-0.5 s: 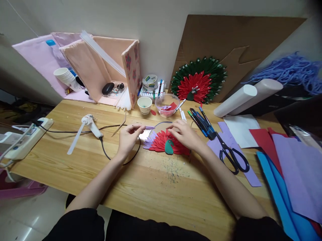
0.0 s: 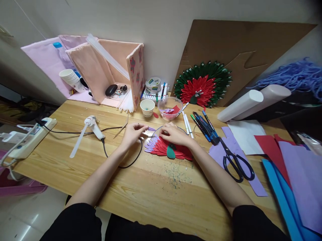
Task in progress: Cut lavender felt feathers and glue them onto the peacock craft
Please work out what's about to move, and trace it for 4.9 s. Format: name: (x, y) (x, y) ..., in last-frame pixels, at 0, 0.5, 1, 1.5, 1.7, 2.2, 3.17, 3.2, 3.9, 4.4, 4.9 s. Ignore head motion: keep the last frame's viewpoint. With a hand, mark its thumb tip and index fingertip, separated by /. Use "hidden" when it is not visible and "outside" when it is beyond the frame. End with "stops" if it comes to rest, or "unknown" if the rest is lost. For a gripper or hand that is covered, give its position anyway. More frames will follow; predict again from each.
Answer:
lavender felt feather: (151, 129) (153, 127) (154, 128) (154, 127) (156, 131) (157, 136) stops
left hand: (150, 127)/(148, 128) (152, 124)/(151, 126) (153, 125)/(151, 126) (152, 125)/(151, 126) (154, 128)/(153, 129) (157, 131)/(153, 135) (160, 132)/(158, 133) (160, 132)/(158, 133) (160, 135)/(158, 132) stops

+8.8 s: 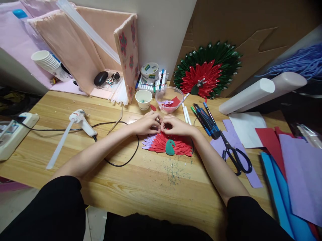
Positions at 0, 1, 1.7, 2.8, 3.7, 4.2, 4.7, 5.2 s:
lavender felt feather: hidden (158, 128) hidden (154, 132) stops
left hand: (160, 133)/(160, 132) (157, 129)/(154, 126) (158, 132)/(159, 131) (157, 127)/(158, 127) stops
right hand: (164, 131)/(163, 132) (163, 131)/(161, 131) (164, 126)/(163, 127) (175, 119)/(174, 124) (158, 136)/(157, 135) (158, 137)/(158, 137) (161, 132)/(160, 132) (162, 132)/(158, 132)

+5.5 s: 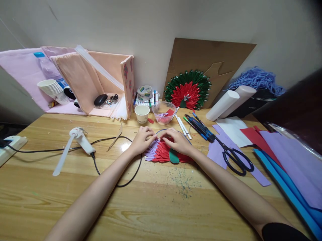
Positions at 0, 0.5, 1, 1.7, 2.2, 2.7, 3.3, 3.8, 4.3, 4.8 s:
black scissors: (231, 155) (231, 155) (231, 155) (231, 155) (231, 155) (231, 155) (231, 155) (231, 155) (226, 152) (256, 147)
wide lavender felt piece: (217, 153) (217, 153) (217, 153) (217, 153) (217, 153) (217, 153) (217, 153) (217, 153) (217, 153) (214, 137)
left hand: (157, 136)/(158, 139) (157, 136)/(158, 141) (157, 136)/(159, 140) (158, 137)/(160, 142) (158, 137)/(159, 142) (158, 138)/(159, 142) (156, 134)/(158, 139) (153, 133)/(156, 137) (213, 148)/(207, 148) (219, 144)/(219, 141)
right hand: (164, 139)/(160, 139) (165, 137)/(162, 138) (166, 135)/(163, 136) (164, 139)/(160, 140) (164, 141)/(160, 142) (164, 142)/(160, 143) (165, 140)/(161, 141) (195, 138)/(194, 138) (235, 157)/(236, 152) (255, 147)/(251, 149)

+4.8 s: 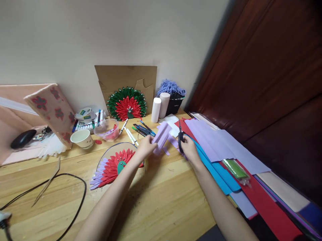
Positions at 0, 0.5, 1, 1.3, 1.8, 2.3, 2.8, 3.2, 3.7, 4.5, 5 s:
black scissors: (181, 137) (178, 141) (183, 145) (182, 145) (162, 160) (164, 159) (165, 159) (163, 159) (164, 159) stops
wide lavender felt piece: (162, 137) (156, 148) (159, 133) (155, 134) (134, 125) (143, 127) (143, 127) (144, 127) (150, 129) (148, 124) (161, 128)
left hand: (155, 145)/(156, 143) (147, 152)/(149, 150) (157, 133)/(158, 137) (161, 140)/(160, 141) (144, 128)/(143, 133) (153, 133)/(151, 137) (152, 133)/(151, 136) (152, 133)/(149, 136) (156, 136)/(151, 137) (157, 139)/(154, 141) (157, 144)/(156, 147)
right hand: (175, 138)/(177, 140) (172, 140)/(174, 145) (168, 144)/(176, 143) (173, 140)/(173, 144) (167, 155)/(154, 166) (173, 152)/(156, 165) (172, 155)/(159, 166) (165, 159)/(160, 167) (170, 155)/(159, 167) (167, 155)/(161, 164) (172, 152)/(159, 164)

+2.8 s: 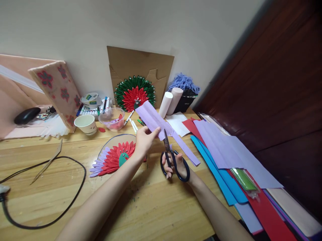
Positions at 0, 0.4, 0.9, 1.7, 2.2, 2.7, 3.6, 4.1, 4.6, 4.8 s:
wide lavender felt piece: (152, 120) (154, 120) (160, 123) (159, 118) (172, 124) (176, 127) (171, 141) (168, 143) (170, 145) (170, 145)
left hand: (161, 128)/(159, 131) (161, 128)/(156, 131) (165, 132)/(158, 132) (165, 135)/(161, 137) (164, 140)/(162, 143) (162, 138)/(161, 141) (158, 131)/(158, 136) (159, 134)/(157, 137) stops
right hand: (181, 155)/(163, 163) (173, 158)/(164, 165) (178, 155)/(163, 165) (175, 153)/(165, 162) (181, 151)/(164, 162) (181, 154)/(166, 162) (177, 157)/(165, 165) (172, 157)/(165, 164) (180, 157)/(164, 164) (177, 158)/(165, 165)

